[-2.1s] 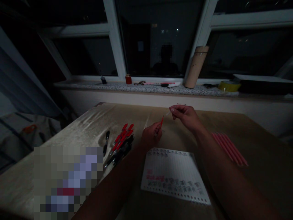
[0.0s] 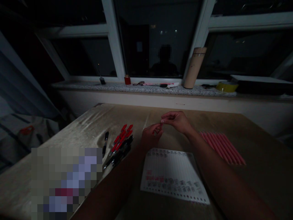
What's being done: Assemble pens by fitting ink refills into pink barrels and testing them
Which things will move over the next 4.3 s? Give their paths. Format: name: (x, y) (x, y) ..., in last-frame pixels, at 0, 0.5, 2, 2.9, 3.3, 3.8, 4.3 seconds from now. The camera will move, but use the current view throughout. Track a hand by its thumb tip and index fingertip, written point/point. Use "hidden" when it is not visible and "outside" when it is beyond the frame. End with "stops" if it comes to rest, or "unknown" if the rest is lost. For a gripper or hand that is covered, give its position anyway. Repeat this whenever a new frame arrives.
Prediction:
right hand: (161, 122)/(162, 119) (161, 122)/(162, 120) (159, 122)/(163, 121) (163, 128)/(164, 131) (165, 129)/(164, 129) (166, 114)/(166, 113) (166, 113)/(166, 113)

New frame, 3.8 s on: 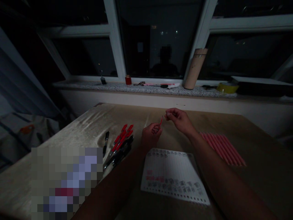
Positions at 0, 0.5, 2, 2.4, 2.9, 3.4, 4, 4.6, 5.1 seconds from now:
red and clear pen barrel: (161, 123) (162, 124) (162, 124) (161, 124) (160, 125) (147, 118) (148, 119) (157, 123) (160, 124)
red pen grip sleeve: hidden hidden hidden hidden hidden (151, 133) (151, 132) (164, 115) (167, 112)
left hand: (161, 130)/(160, 126) (162, 131)/(161, 127) (162, 131)/(161, 127) (162, 131)/(161, 127) (161, 129)/(160, 125) (148, 122)/(147, 120) (148, 124)/(149, 122) (157, 128)/(157, 126) (160, 129)/(160, 127)
right hand: (167, 114)/(166, 113) (167, 114)/(166, 113) (164, 119)/(164, 118) (164, 121)/(163, 118) (163, 122)/(163, 120) (160, 127)/(157, 128) (153, 133)/(155, 135) (166, 118)/(163, 117) (168, 115)/(165, 114)

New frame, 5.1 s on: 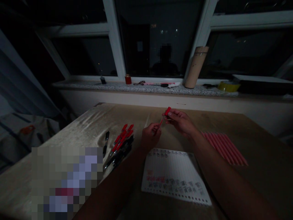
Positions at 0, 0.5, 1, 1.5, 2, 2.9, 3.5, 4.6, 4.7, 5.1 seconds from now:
red and clear pen barrel: (160, 124) (161, 125) (159, 125) (155, 126) (148, 122) (157, 128) (158, 128) (161, 129) stops
red pen grip sleeve: (168, 111) (165, 114) (162, 118) (156, 119) (148, 116) (161, 123) (162, 124) (165, 127) stops
silver pen tip cone: hidden hidden hidden hidden hidden (167, 117) (167, 120) hidden hidden (170, 122)
left hand: (160, 129)/(160, 126) (160, 129)/(160, 127) (160, 129)/(160, 126) (156, 126)/(155, 124) (148, 124)/(149, 122) (159, 129)/(160, 129) (160, 130)/(161, 130) (162, 132)/(163, 129) stops
right hand: (169, 114)/(166, 113) (166, 116)/(164, 116) (163, 121)/(161, 120) (160, 125)/(159, 124) (152, 132)/(151, 129) (168, 118)/(164, 116) (166, 121)/(163, 120) (167, 120)/(174, 127) (167, 119)/(175, 128) (170, 121)/(171, 124)

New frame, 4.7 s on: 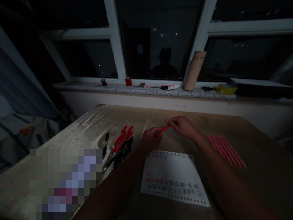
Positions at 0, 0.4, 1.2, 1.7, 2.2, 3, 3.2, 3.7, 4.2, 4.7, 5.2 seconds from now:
right hand: (167, 121)/(174, 129) (169, 123)/(170, 126) (169, 124)/(165, 124) (171, 125)/(168, 126) (171, 126)/(168, 126) (171, 126)/(174, 131) (169, 124)/(176, 132) (169, 124)/(176, 132) stops

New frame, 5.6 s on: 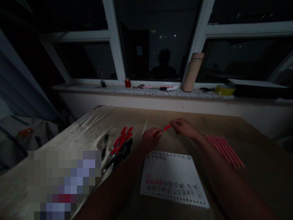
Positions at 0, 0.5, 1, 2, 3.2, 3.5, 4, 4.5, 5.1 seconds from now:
red and clear pen barrel: (163, 130) (157, 128) (158, 128) (184, 125) (183, 125) (184, 125) (179, 130) (190, 147) (186, 149)
red pen grip sleeve: (167, 128) (158, 121) (163, 124) (176, 132) (176, 132) (176, 131) (172, 132) hidden hidden
silver pen tip cone: hidden (158, 115) (162, 121) (172, 135) (172, 135) (172, 134) (166, 134) hidden hidden
left hand: (162, 133)/(163, 132) (159, 128)/(158, 127) (155, 124)/(156, 129) (157, 129)/(157, 133) (157, 130)/(158, 133) (158, 130)/(158, 133) (161, 137)/(161, 140) (165, 144)/(163, 144) (165, 144)/(164, 145)
right hand: (169, 122)/(176, 130) (161, 132)/(165, 133) (160, 130)/(158, 129) (193, 112)/(192, 121) (194, 112)/(192, 121) (194, 111)/(192, 120) (185, 121)/(180, 129) (172, 149)/(180, 152) (172, 152)/(179, 155)

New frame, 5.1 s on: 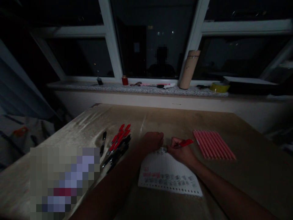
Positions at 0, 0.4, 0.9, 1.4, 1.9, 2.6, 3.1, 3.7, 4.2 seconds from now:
red and clear pen barrel: (182, 144) (183, 144) (183, 145) (184, 144) (183, 145) (185, 143) (180, 136) (180, 132) (178, 133)
left hand: (162, 140)/(162, 141) (162, 140)/(162, 140) (163, 140)/(161, 140) (162, 140)/(161, 140) (162, 140)/(161, 140) (162, 140)/(161, 140) (169, 141)/(169, 142) (169, 141)/(166, 142) (173, 148)/(170, 151)

